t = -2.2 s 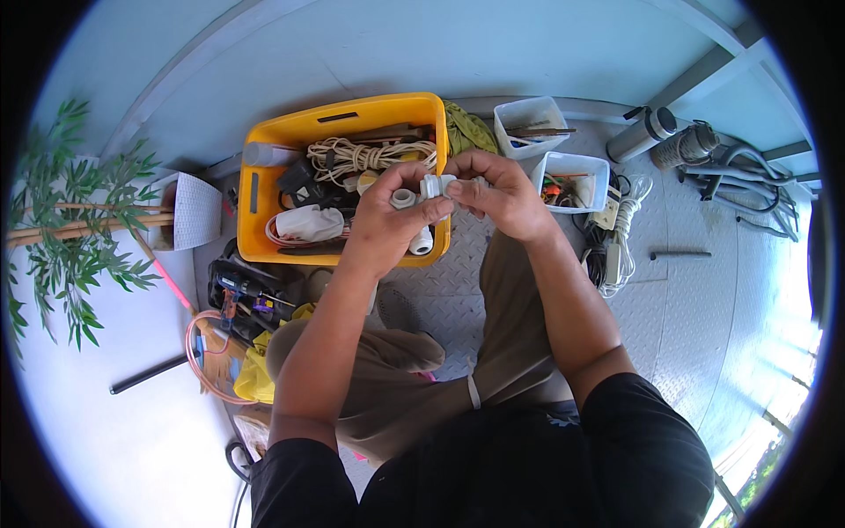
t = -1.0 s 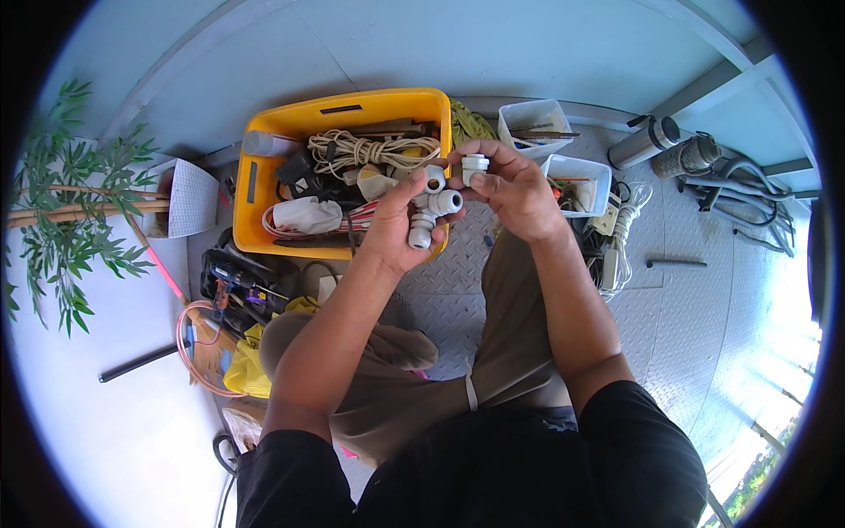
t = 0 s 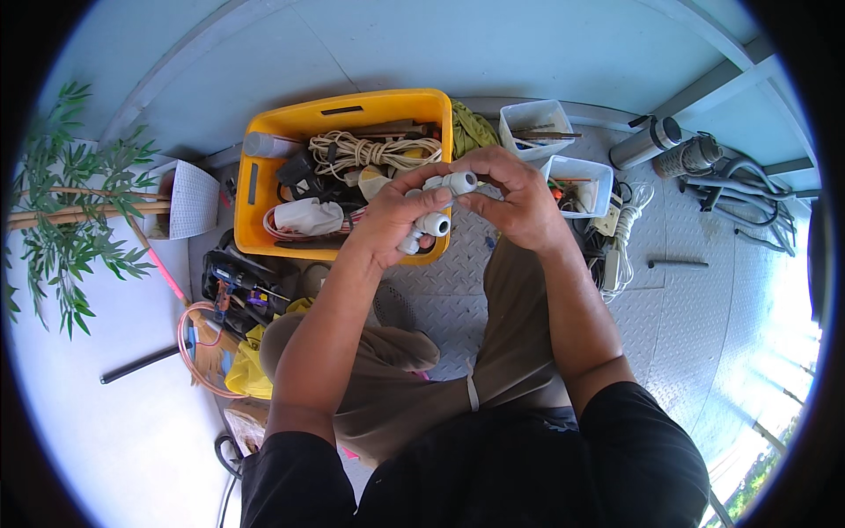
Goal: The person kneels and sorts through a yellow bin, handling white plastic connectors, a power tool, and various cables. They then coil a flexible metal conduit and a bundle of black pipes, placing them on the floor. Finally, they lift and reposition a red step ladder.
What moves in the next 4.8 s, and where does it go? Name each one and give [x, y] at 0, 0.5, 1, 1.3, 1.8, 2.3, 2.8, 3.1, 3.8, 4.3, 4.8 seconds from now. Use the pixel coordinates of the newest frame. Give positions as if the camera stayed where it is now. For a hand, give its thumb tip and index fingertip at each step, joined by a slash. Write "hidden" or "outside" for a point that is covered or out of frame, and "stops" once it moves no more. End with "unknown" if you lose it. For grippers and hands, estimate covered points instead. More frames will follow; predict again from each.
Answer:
bunch of white plastic connectors: [437, 202] [442, 203] [434, 194] [431, 182] [423, 187] [431, 175] [425, 195] [427, 197] [418, 197] [560, 211] [550, 255]
left hand: [444, 189]/[449, 173] [445, 192]/[447, 174] [440, 182]/[439, 168] [437, 173]/[433, 161] [413, 167]/[405, 161] [433, 187]/[423, 157] [437, 199]/[421, 172] [438, 193]/[424, 165] [411, 185]/[381, 137] [444, 215]/[425, 178] [431, 245]/[423, 228]
right hand: [463, 201]/[455, 166] [450, 206]/[460, 174] [448, 195]/[457, 173] [452, 178]/[459, 164] [436, 200]/[430, 175] [454, 165]/[444, 167] [442, 150]/[411, 178] [440, 152]/[404, 175] [400, 194]/[386, 189] [547, 229]/[546, 200] [544, 266]/[547, 247]

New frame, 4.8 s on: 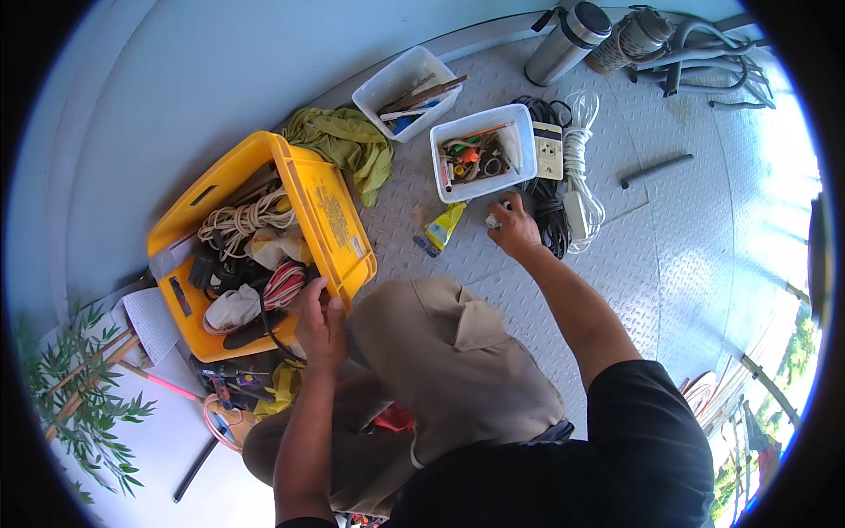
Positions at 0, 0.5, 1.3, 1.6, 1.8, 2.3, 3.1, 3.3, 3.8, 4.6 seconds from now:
bunch of white plastic connectors: [496, 216] [497, 224] [504, 225] [506, 222] [510, 218] [516, 208] [237, 145] [247, 144] [246, 148] [245, 151]
coiled cream cable: [246, 220] [246, 220] [246, 220] [246, 220] [246, 220] [246, 220] [243, 230] [259, 215] [214, 226] [201, 249]
crumpled yellow and white plastic bag: [275, 247] [275, 247] [275, 247] [275, 247] [275, 247] [275, 247] [275, 247] [275, 247] [275, 247] [242, 255]
left hand: [334, 301]/[323, 282] [342, 302]/[322, 289] [357, 302]/[332, 285] [360, 300]/[335, 282] [364, 296]/[338, 278] [366, 290]/[341, 271] [290, 219]/[280, 194] [280, 209]/[277, 186] [240, 213]/[230, 186] [243, 271]/[241, 270]
right hand: [494, 231]/[490, 210] [495, 237]/[491, 213] [502, 236]/[498, 211] [505, 234]/[502, 209] [509, 227]/[506, 207] [514, 217]/[510, 198] [249, 159]/[228, 140] stops

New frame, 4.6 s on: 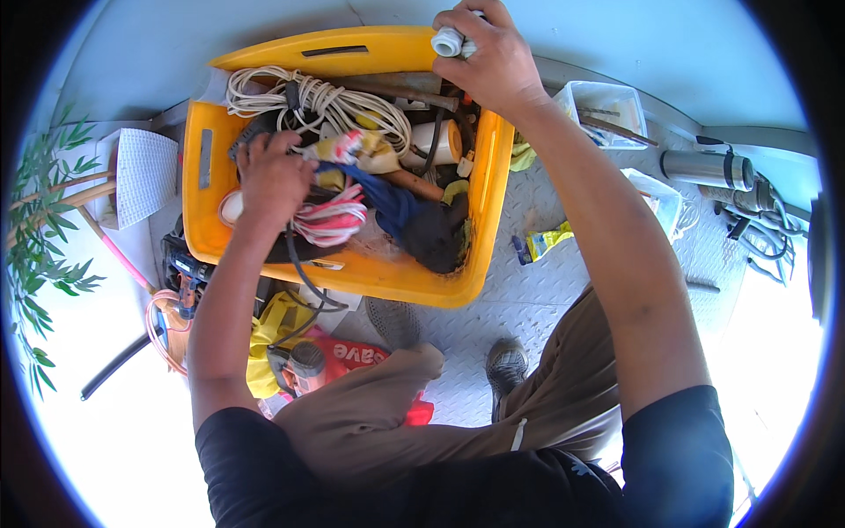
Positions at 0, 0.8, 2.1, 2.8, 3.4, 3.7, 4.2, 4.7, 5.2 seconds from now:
bunch of white plastic connectors: [452, 42] [446, 43] [443, 47] hidden hidden [459, 43] [456, 41] [457, 41] [473, 35]
crumpled yellow and white plastic bag: [350, 150] [330, 143] stops
bunch of dark, blue and green rags: [422, 227] [422, 227] [440, 232] [370, 195] [424, 239] [422, 247] [427, 240] [422, 239] [383, 256]
left hand: [311, 169]/[304, 166] [438, 172]/[454, 155] [434, 248]/[458, 201] [324, 213]/[355, 137] [458, 231]/[458, 216] [441, 227]/[441, 209] [425, 245]/[446, 210] [421, 242]/[452, 189] [393, 240]/[413, 185]
right hand: [443, 58]/[444, 21] [442, 59]/[442, 20] [441, 62]/[439, 24] [435, 58]/[434, 20] [445, 59]/[444, 23] [452, 56]/[448, 22] [451, 57]/[443, 23] [452, 55]/[448, 21] [467, 43]/[455, 18]

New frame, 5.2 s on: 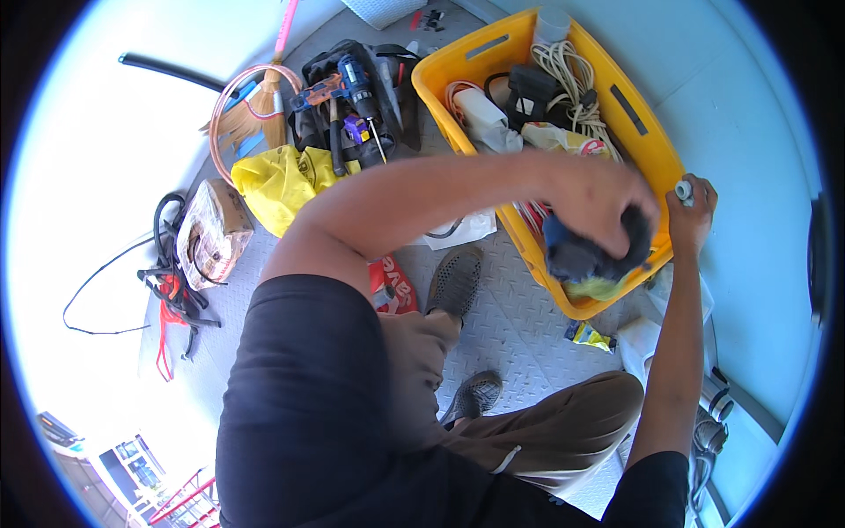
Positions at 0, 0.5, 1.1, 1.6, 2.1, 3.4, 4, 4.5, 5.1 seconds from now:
bunch of white plastic connectors: [684, 193] [685, 190] [687, 191] [689, 192] [692, 191] [705, 197] [716, 201] [697, 189] [694, 188]
bunch of dark, blue and green rags: [594, 251] [462, 29] [312, 31] [334, 106] [343, 110] stops
orange and grey rotary hammer: [350, 265] [350, 265] [350, 265] [350, 265] [346, 258] [598, 173] [610, 176] stops
left hand: [615, 250]/[640, 237] outside outside [328, 91]/[320, 76] [338, 289]/[328, 241] [570, 138]/[597, 162] [604, 176]/[612, 199] [403, 149]/[397, 140] [514, 308]/[514, 280]
right hand: [677, 193]/[687, 175] [676, 193]/[687, 176] [680, 195]/[690, 178] [684, 193]/[692, 176] [687, 193]/[694, 177] [677, 183]/[695, 169] [686, 181]/[705, 172] [684, 186]/[698, 173] [687, 188]/[697, 173]

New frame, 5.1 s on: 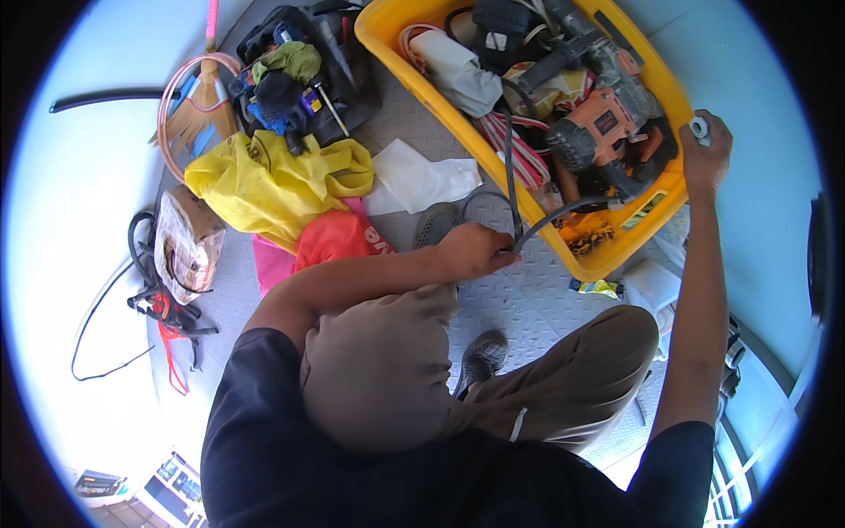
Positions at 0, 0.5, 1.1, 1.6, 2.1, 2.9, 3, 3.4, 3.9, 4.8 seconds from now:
bunch of white plastic connectors: [700, 129] [699, 129] hidden hidden [710, 414] [587, 331] [590, 330] [590, 340] stops
clear plastic tub of small parts: [650, 286] [650, 286] [650, 286] [650, 286] [650, 286] [686, 216] [677, 156] [435, 81] [511, 104] [436, 75]
yellow and blue packet: [597, 286] [597, 286] [597, 286] [597, 286] [597, 286] [597, 286] [597, 286] [583, 271] [717, 296] [500, 92]
left hand: [513, 269]/[508, 237] [529, 274]/[531, 267] [557, 128]/[579, 132] [493, 152]/[496, 148] [569, 187]/[571, 171] [706, 202]/[701, 186] [702, 107]/[697, 77] [385, 48]/[391, 41] [465, 65]/[457, 43] [390, 38]/[387, 22]
right hand: [689, 127]/[698, 112] [684, 123]/[696, 111] [679, 117]/[698, 102] [707, 120]/[712, 114] [714, 404]/[720, 393] [564, 331]/[582, 317] [563, 339]/[582, 322] [593, 285]/[598, 266] [680, 284]/[702, 260] [674, 255]/[681, 250]

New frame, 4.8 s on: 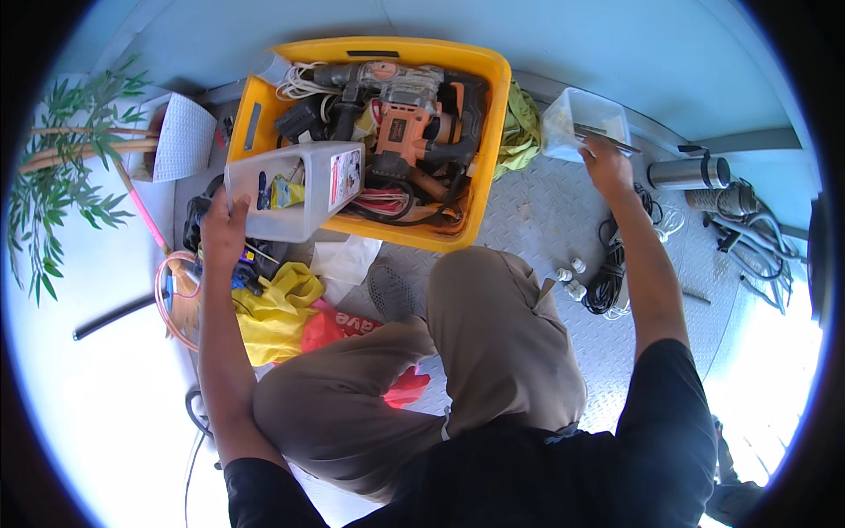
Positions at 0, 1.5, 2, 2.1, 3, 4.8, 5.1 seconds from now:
clear plastic tub of long hand tools: [586, 125] [429, 184] stops
bundle of black and white extension cords: [621, 264] [621, 264] [638, 236] [644, 242] [346, 100] hidden hidden
left hand: [242, 197]/[237, 186] [514, 253]/[528, 226] [476, 355]/[500, 316] [462, 360]/[485, 323] [460, 382]/[471, 351] unknown
right hand: [581, 151]/[584, 142] [611, 267]/[644, 257] [613, 261]/[634, 252] [621, 270]/[639, 254] [401, 110]/[380, 87] unknown

